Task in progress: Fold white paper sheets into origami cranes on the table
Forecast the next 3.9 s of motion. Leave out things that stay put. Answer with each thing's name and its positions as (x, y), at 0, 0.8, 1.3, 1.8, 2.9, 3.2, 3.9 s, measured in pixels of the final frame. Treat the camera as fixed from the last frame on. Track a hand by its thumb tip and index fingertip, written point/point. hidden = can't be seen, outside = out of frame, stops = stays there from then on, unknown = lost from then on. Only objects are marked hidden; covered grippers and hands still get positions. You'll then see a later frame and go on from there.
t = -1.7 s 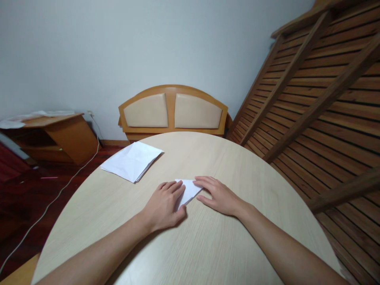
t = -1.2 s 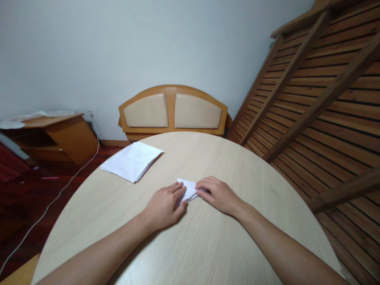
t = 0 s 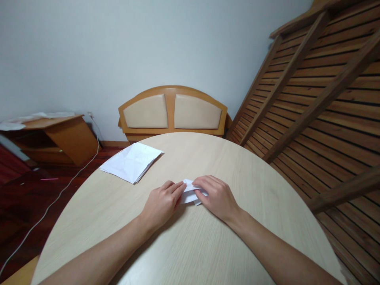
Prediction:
folded white origami paper: (190, 192) (191, 190) (196, 204) (200, 207) (194, 194) (191, 184) (190, 188)
left hand: (178, 194)/(187, 186) (173, 188)/(185, 180) (181, 198)/(196, 191) (173, 196)/(192, 191) (183, 195)/(186, 187) (183, 198)/(186, 188) (185, 201)/(186, 198)
right hand: (197, 189)/(192, 187) (210, 174)/(202, 174) (200, 176)/(203, 188) (202, 174)/(205, 185) (199, 184)/(198, 179) (192, 201)/(190, 187) (197, 192)/(193, 193)

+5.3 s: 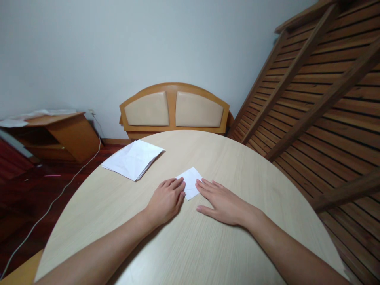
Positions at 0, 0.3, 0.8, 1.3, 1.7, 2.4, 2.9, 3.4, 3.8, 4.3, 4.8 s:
folded white origami paper: (191, 184) (191, 192) (191, 196) (192, 198) (193, 199) stops
left hand: (186, 193)/(188, 186) (184, 193)/(186, 187) (188, 207)/(189, 185) (190, 217)/(195, 189) (190, 222)/(197, 192) (190, 219)/(200, 193) (189, 214)/(198, 192) (191, 208)/(195, 183) (190, 199)/(190, 181) (183, 203)/(191, 187) (182, 195)/(183, 195)
right hand: (198, 210)/(193, 186) (197, 216)/(189, 210) (211, 194)/(195, 191) (209, 196)/(196, 195) (204, 196)/(199, 198) (198, 192)/(197, 188) (195, 217)/(190, 181) (198, 192)/(192, 186) (197, 197)/(195, 189) (206, 197)/(199, 194) (208, 195)/(202, 191)

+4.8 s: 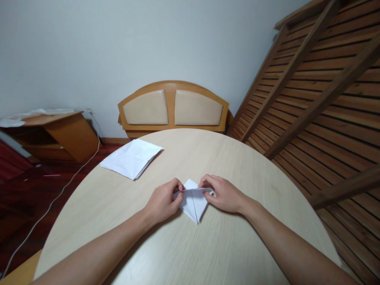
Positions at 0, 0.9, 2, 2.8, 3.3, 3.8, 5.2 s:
folded white origami paper: (194, 199) (196, 203) (194, 205) (192, 189) (191, 187) (191, 188) (194, 187)
left hand: (181, 194)/(182, 194) (185, 190)/(189, 190) (185, 196)/(191, 185) (178, 189)/(174, 176) (185, 199)/(191, 186) (185, 200)/(191, 188) (179, 184)/(181, 175)
right hand: (207, 192)/(201, 189) (198, 182)/(207, 194) (191, 212)/(190, 195) (199, 190)/(192, 187) (199, 206)/(190, 184) (197, 206)/(195, 197) (202, 176)/(200, 168)

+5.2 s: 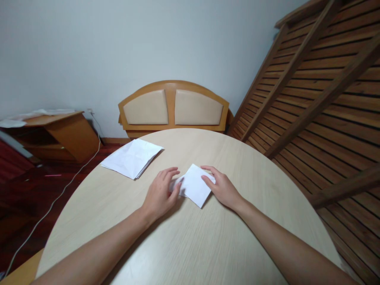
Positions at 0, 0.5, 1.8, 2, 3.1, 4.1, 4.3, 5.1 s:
left hand: (179, 183)/(181, 174) (187, 199)/(191, 192) (184, 192)/(186, 187) (183, 193)/(192, 185) (187, 200)/(193, 196) (185, 194)/(189, 188) (185, 195)/(192, 190) (187, 194)/(190, 192)
right hand: (202, 176)/(200, 168) (201, 179)/(200, 175) (198, 188)/(195, 187) (199, 187)/(193, 185) (196, 191)/(188, 189) (201, 199)/(194, 197) (198, 196)/(191, 192) (203, 190)/(191, 182)

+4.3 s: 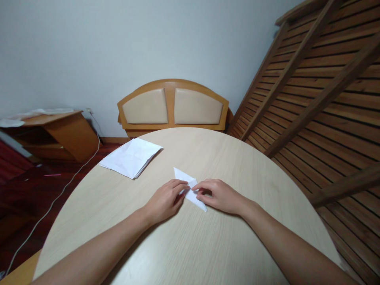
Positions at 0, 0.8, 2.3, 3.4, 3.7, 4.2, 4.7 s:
folded white origami paper: (190, 189) (193, 192) (195, 201) (195, 202) (193, 201) (192, 202) (193, 190)
left hand: (184, 194)/(191, 190) (187, 194)/(190, 191) (184, 187)/(181, 190) (186, 186)/(187, 189) (185, 191)/(184, 185) (185, 193)/(182, 182) (188, 200)/(194, 190)
right hand: (198, 196)/(190, 192) (202, 189)/(191, 181) (196, 183)/(202, 191) (195, 184)/(197, 188) (194, 188)/(195, 180) (191, 213)/(193, 196) (203, 185)/(198, 184)

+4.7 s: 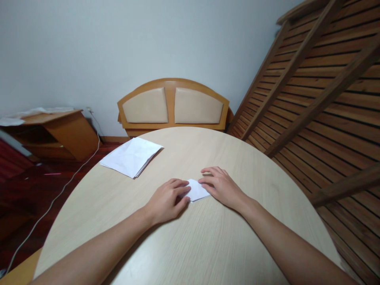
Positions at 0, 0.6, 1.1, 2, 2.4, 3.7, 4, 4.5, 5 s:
left hand: (189, 199)/(194, 190) (186, 194)/(192, 191) (186, 199)/(196, 195) (187, 198)/(194, 194) (187, 198)/(193, 194) (183, 189)/(187, 189) (183, 188)/(184, 191) (184, 191)/(190, 179) (188, 199)/(194, 194)
right hand: (203, 184)/(198, 184) (196, 193)/(192, 191) (197, 190)/(193, 184) (197, 190)/(189, 185) (196, 198)/(187, 187) (201, 194)/(192, 187) (199, 195)/(193, 188) (199, 184)/(199, 187) (201, 185)/(197, 180)

